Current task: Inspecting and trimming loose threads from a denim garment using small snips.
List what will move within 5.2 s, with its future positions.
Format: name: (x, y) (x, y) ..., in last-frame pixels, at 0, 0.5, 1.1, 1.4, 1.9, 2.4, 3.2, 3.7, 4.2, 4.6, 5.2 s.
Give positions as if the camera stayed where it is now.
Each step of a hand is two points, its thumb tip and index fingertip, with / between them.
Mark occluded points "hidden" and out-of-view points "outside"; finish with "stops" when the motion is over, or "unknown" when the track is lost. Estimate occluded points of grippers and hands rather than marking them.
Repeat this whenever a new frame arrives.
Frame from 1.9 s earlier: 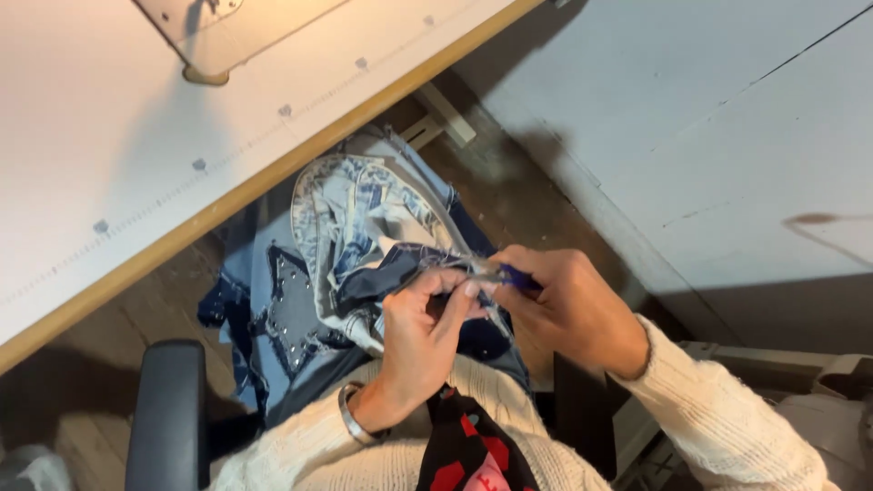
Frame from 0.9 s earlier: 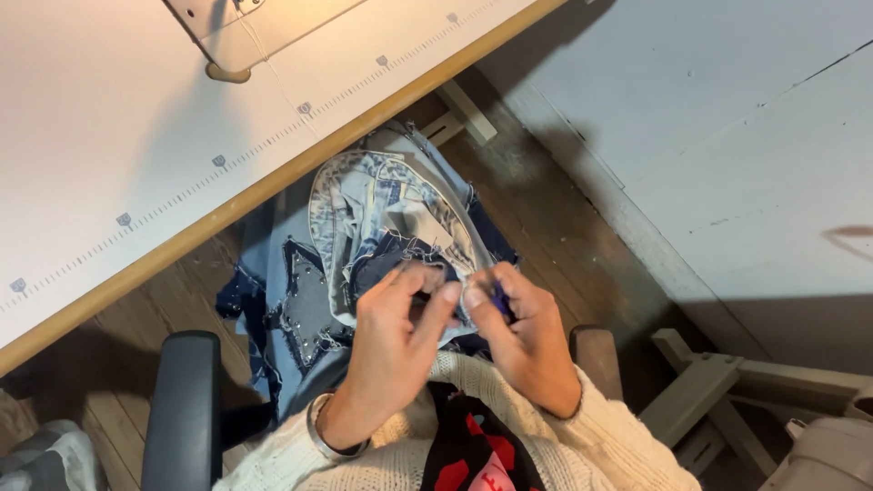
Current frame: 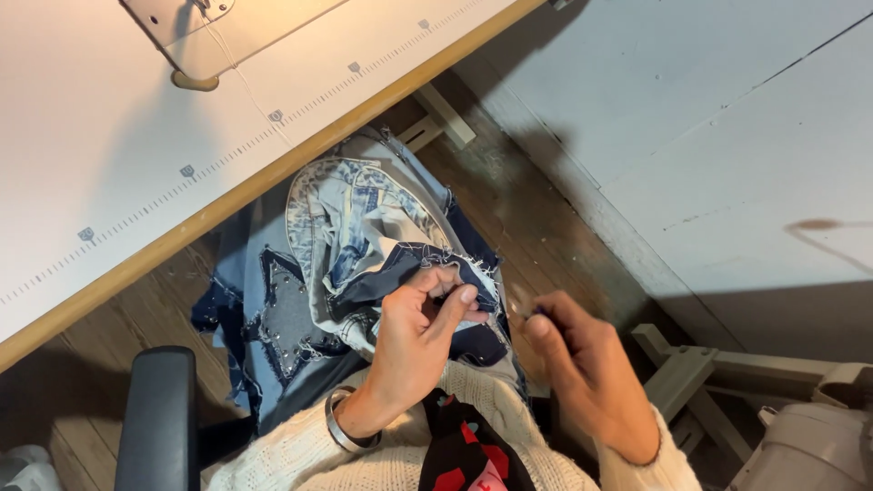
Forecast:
light denim garment with dark blue pocket lining: (382, 251) (382, 254) (383, 254) (386, 254) (383, 249) (351, 251) (357, 251) (368, 252) (367, 256) (402, 244) (486, 295)
blue-handled thread snips: (535, 312) (512, 308) (510, 308) (510, 302) (509, 291) (465, 289) (464, 281) (476, 278) (522, 272) (537, 274) (727, 102)
left hand: (471, 294)/(474, 293) (480, 299)/(479, 294) (481, 301)/(480, 296) (497, 314)/(499, 313) (462, 314)/(447, 324) (420, 308)/(411, 330) (418, 312)/(426, 331) (423, 309)/(426, 332) (449, 297)/(442, 326) (434, 256)/(439, 254) (439, 311)/(448, 224)
right hand: (527, 324)/(516, 331) (528, 310)/(517, 363) (522, 303)/(522, 356) (526, 297)/(525, 340) (482, 303)/(479, 314) (440, 296)/(430, 291) (445, 299)/(427, 297) (456, 298)/(443, 291) (531, 280)/(487, 290) (497, 269)/(489, 263) (668, 87)/(641, 104)

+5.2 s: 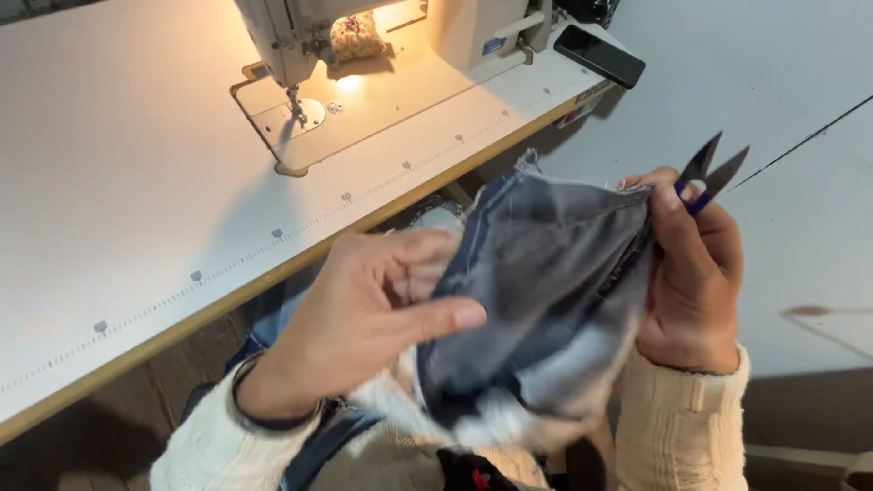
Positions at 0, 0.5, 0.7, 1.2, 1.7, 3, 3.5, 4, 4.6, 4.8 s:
light denim garment with dark blue pocket lining: (525, 321) (472, 361) (474, 357) (472, 360) (471, 369) (475, 366) (476, 373) (472, 372) (462, 367) (460, 366)
blue-handled thread snips: (701, 188) (602, 264) (571, 287) (511, 333) (492, 325) hidden (501, 327) (492, 327) (497, 351) (492, 353)
left hand: (495, 321)/(501, 262) (444, 324)/(443, 295) (439, 323)/(442, 304) (448, 327)/(453, 302) (454, 329)/(461, 310) (448, 336)/(466, 319) (459, 333)/(470, 318) (460, 335)/(464, 320) (451, 325)/(462, 315) (450, 329)/(462, 313)
right hand: (658, 177)/(641, 187) (591, 260)/(555, 259) (578, 350)/(546, 347) (499, 348)/(510, 329) (493, 339)/(507, 325) (588, 330)/(525, 315) (505, 345)/(524, 329) (517, 347)/(508, 328) (507, 335)/(496, 376) (505, 335)/(492, 376)

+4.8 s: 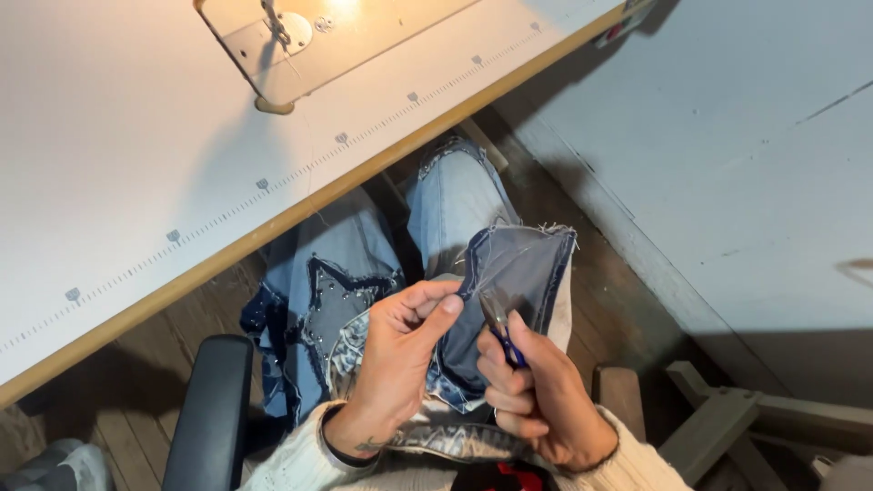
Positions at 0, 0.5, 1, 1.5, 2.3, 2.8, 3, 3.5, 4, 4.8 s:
light denim garment with dark blue pocket lining: (467, 346) (466, 346) (462, 355) (468, 346) (487, 342) (486, 345) (486, 346) (488, 354) (480, 355) (479, 359)
blue-handled thread snips: (502, 331) (496, 332) (496, 323) (498, 332) (509, 286) (497, 276) (490, 289) (504, 294) (534, 315) (508, 316)
left hand: (456, 306)/(468, 288) (457, 307)/(469, 288) (462, 313)/(474, 301) (458, 303)/(466, 292) (481, 261)/(480, 288) (479, 261)/(475, 294) (487, 263)/(485, 288) (476, 267)/(485, 288) (454, 314)/(468, 294) (462, 315)/(474, 300)
right hand: (516, 312)/(501, 356) (511, 316)/(499, 358) (513, 309)/(497, 349) (494, 351)/(485, 359) (511, 261)/(538, 269) (505, 259)/(535, 265) (502, 277)/(529, 280) (514, 281)/(543, 299) (519, 335)/(532, 320) (505, 330)/(526, 319)

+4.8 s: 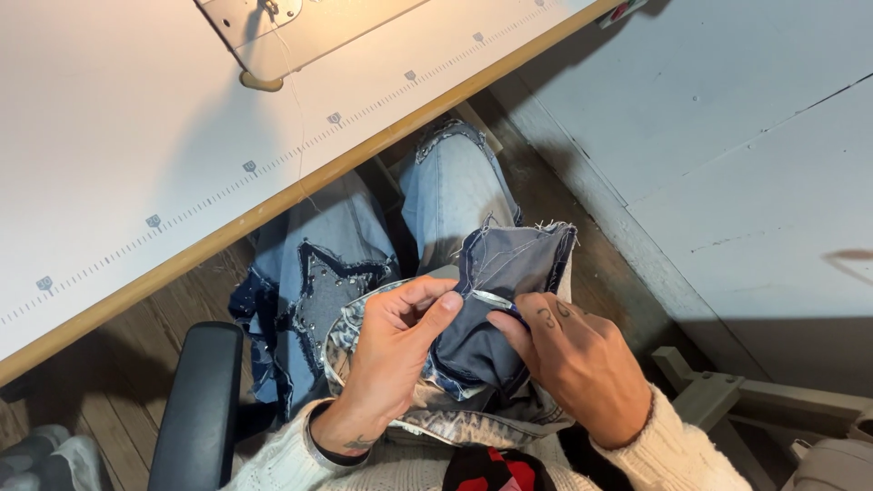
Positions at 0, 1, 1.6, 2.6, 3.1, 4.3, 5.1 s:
blue-handled thread snips: (502, 303) (495, 326) (495, 329) (487, 329) (526, 326) (517, 310) (521, 291)
left hand: (454, 302)/(467, 286) (454, 304)/(467, 285) (457, 304)/(475, 289) (450, 301)/(474, 292) (464, 310)/(483, 296) (466, 309)/(481, 296) (468, 315)/(483, 305)
right hand: (498, 318)/(521, 306) (511, 306)/(507, 359) (511, 308)/(505, 358) (505, 308)/(491, 360) (512, 341)/(531, 333) (522, 323)/(547, 314) (526, 309)/(548, 307)

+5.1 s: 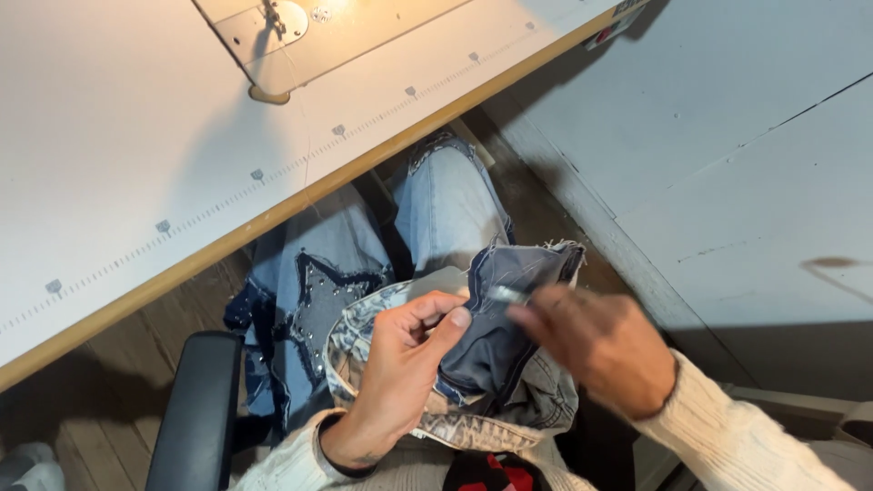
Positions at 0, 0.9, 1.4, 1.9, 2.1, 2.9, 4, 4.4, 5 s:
light denim garment with dark blue pocket lining: (480, 357) (463, 353) (459, 350) (460, 353) (459, 351) (463, 353) (474, 361) (481, 359) (486, 365)
blue-handled thread snips: (514, 296) (495, 338) (498, 315) (495, 338) (492, 340) (486, 334) (509, 328) (646, 327) (581, 287)
left hand: (463, 318)/(477, 309) (460, 312)/(477, 299) (456, 311)/(472, 301) (461, 312)/(478, 301) (460, 314)/(476, 301) (463, 319)/(479, 309) (470, 326)/(488, 323) (459, 323)/(472, 324) (481, 335)/(480, 332)
right hand: (519, 313)/(539, 311) (515, 322)/(508, 370) (519, 305)/(507, 351) (515, 321)/(501, 370) (513, 323)/(500, 370) (505, 329)/(496, 381) (523, 335)/(514, 374) (677, 325)/(628, 362) (520, 327)/(554, 225)

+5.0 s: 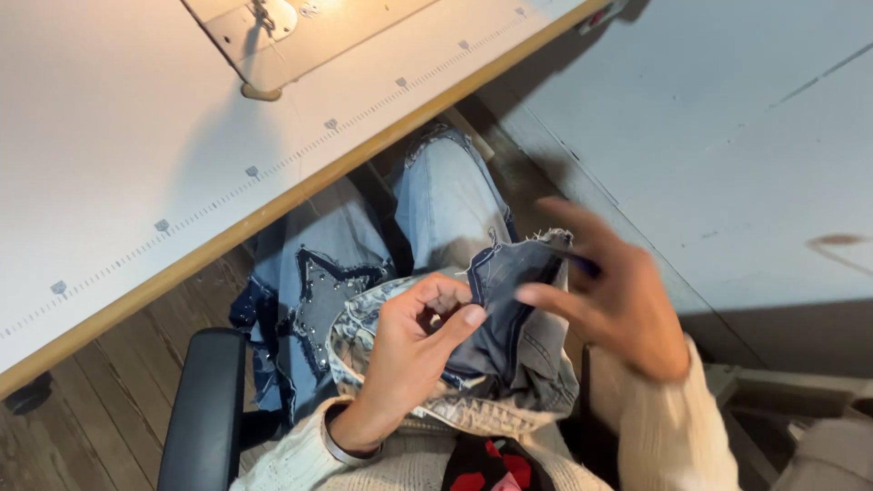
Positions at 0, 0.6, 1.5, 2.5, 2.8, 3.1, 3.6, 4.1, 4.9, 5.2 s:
light denim garment with dark blue pocket lining: (484, 344) (473, 326) (467, 309) (461, 316) (464, 318) (467, 329) (453, 315) (443, 347) (469, 342) (480, 341)
blue-handled thread snips: (576, 262) (560, 228) (587, 209) (591, 228) (632, 263) (606, 279) (567, 302) (501, 378) (557, 294) (580, 259)
left hand: (479, 315)/(478, 312) (435, 248)/(448, 257) (409, 231)/(425, 245) (419, 227)/(427, 226) (421, 237)/(426, 220) (427, 280)/(445, 276) (403, 160)/(373, 116) (446, 293)/(450, 302) (481, 260)/(489, 259) (506, 292)/(512, 285)
right hand: (516, 304)/(547, 202) (526, 219)/(521, 235) (555, 189)/(536, 214) (543, 197)/(541, 192) (571, 237)/(593, 221) (555, 231)/(537, 210) (523, 286)/(526, 257) (476, 331)/(481, 325) (524, 306)/(512, 294) (522, 287)/(523, 269)

